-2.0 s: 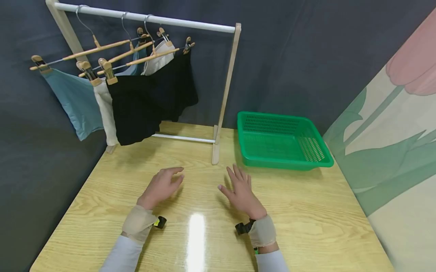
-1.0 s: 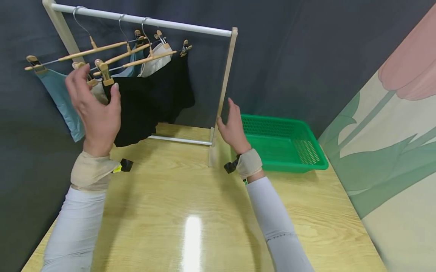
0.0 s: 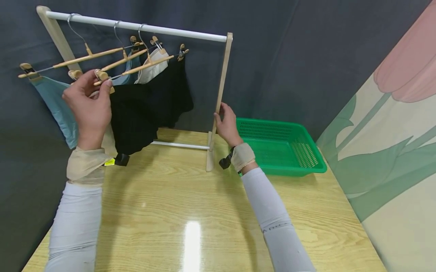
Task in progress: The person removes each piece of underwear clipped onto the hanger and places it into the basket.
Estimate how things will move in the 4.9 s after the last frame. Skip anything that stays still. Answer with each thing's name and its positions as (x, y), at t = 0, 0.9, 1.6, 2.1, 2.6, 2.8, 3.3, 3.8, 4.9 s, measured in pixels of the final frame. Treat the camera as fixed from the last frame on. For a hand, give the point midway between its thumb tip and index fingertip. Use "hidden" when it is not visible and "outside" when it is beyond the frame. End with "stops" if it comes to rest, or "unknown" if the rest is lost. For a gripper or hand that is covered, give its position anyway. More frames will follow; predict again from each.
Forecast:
black underwear: (146, 105) (147, 104) (149, 126) (149, 147) (159, 152) (167, 151) (190, 158) (199, 162) (208, 169)
wooden clip hanger: (149, 65) (150, 60) (152, 90) (153, 114) (166, 127) (175, 127) (202, 134) (214, 140) (221, 143)
left hand: (113, 74) (110, 71) (107, 100) (103, 127) (115, 134) (127, 133) (156, 132) (171, 135) (181, 136)
right hand: (221, 108) (220, 108) (220, 109) (220, 109) (225, 109) (237, 110) (232, 132) (229, 142) (228, 145)

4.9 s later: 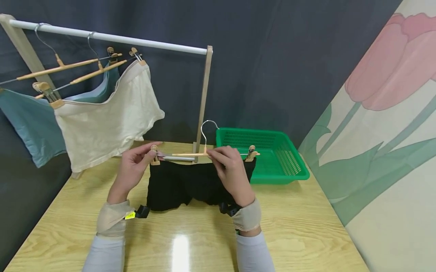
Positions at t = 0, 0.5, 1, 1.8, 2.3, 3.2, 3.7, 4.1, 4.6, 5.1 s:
black underwear: (192, 181) (193, 181) (193, 182) (193, 182) (208, 192) (208, 192) (207, 194) (204, 194) (210, 192) (212, 192)
wooden clip hanger: (204, 154) (204, 154) (204, 154) (204, 155) (204, 154) (202, 155) (197, 158) (193, 159) stops
left hand: (163, 148) (164, 148) (162, 148) (163, 149) (165, 147) (181, 153) (194, 161) (191, 161) stops
right hand: (212, 155) (212, 156) (212, 155) (211, 156) (212, 155) (210, 156) (205, 159) (202, 160) (233, 149) (244, 152)

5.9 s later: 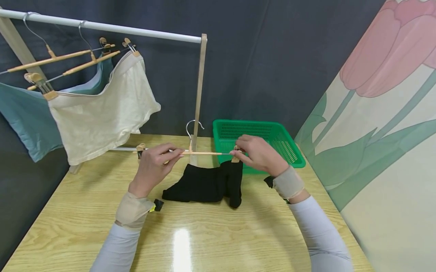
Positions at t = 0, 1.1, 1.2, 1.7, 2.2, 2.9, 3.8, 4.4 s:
wooden clip hanger: (190, 153) (191, 153) (191, 154) (192, 153) (191, 152) (159, 151) (134, 143) (127, 107)
left hand: (188, 154) (189, 155) (189, 155) (189, 154) (188, 153) (154, 153) (127, 147) (119, 110)
right hand: (241, 156) (242, 160) (242, 160) (244, 156) (249, 146) (217, 121) (200, 117) (200, 118)

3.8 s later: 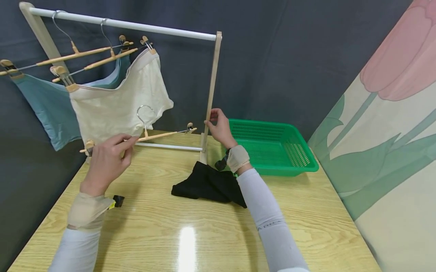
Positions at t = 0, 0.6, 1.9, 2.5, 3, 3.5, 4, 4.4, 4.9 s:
wooden clip hanger: (146, 138) (141, 103) (151, 62) (155, 66) stops
left hand: (140, 141) (133, 105) (142, 61) (148, 66) (151, 69) (154, 68) (173, 99) (198, 141) (228, 170)
right hand: (212, 116) (212, 117) (212, 117) (212, 118) (212, 118) (212, 118) (212, 118) (219, 125) (255, 141)

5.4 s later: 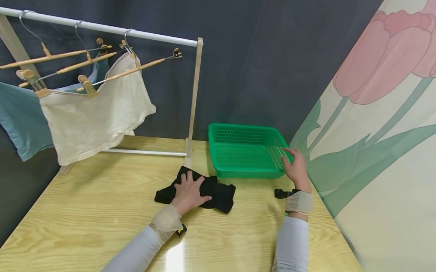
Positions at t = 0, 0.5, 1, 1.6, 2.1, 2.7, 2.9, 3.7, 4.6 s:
black underwear: (201, 191) (202, 190) (200, 193) (203, 192) (200, 191) (198, 187) (199, 181) (207, 147) (240, 139)
left hand: (213, 187) (202, 187) (203, 184) (211, 187) (205, 189) (205, 182) (206, 174) (213, 139) (241, 137)
right hand: (287, 152) (295, 158) (298, 159) stops

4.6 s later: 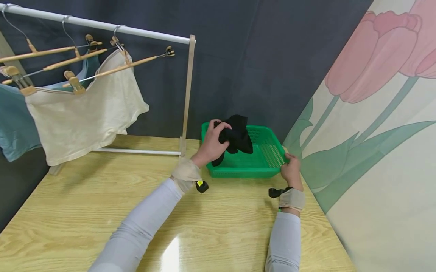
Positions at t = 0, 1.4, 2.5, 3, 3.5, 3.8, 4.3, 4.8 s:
black underwear: (234, 138) (227, 157) stops
left hand: (235, 135) (233, 167) (232, 168) (207, 160) (158, 132) (115, 105) (28, 72) (11, 67)
right hand: (293, 159) (292, 158) (289, 156) (255, 146) (211, 139) (196, 127) (187, 120) (185, 120)

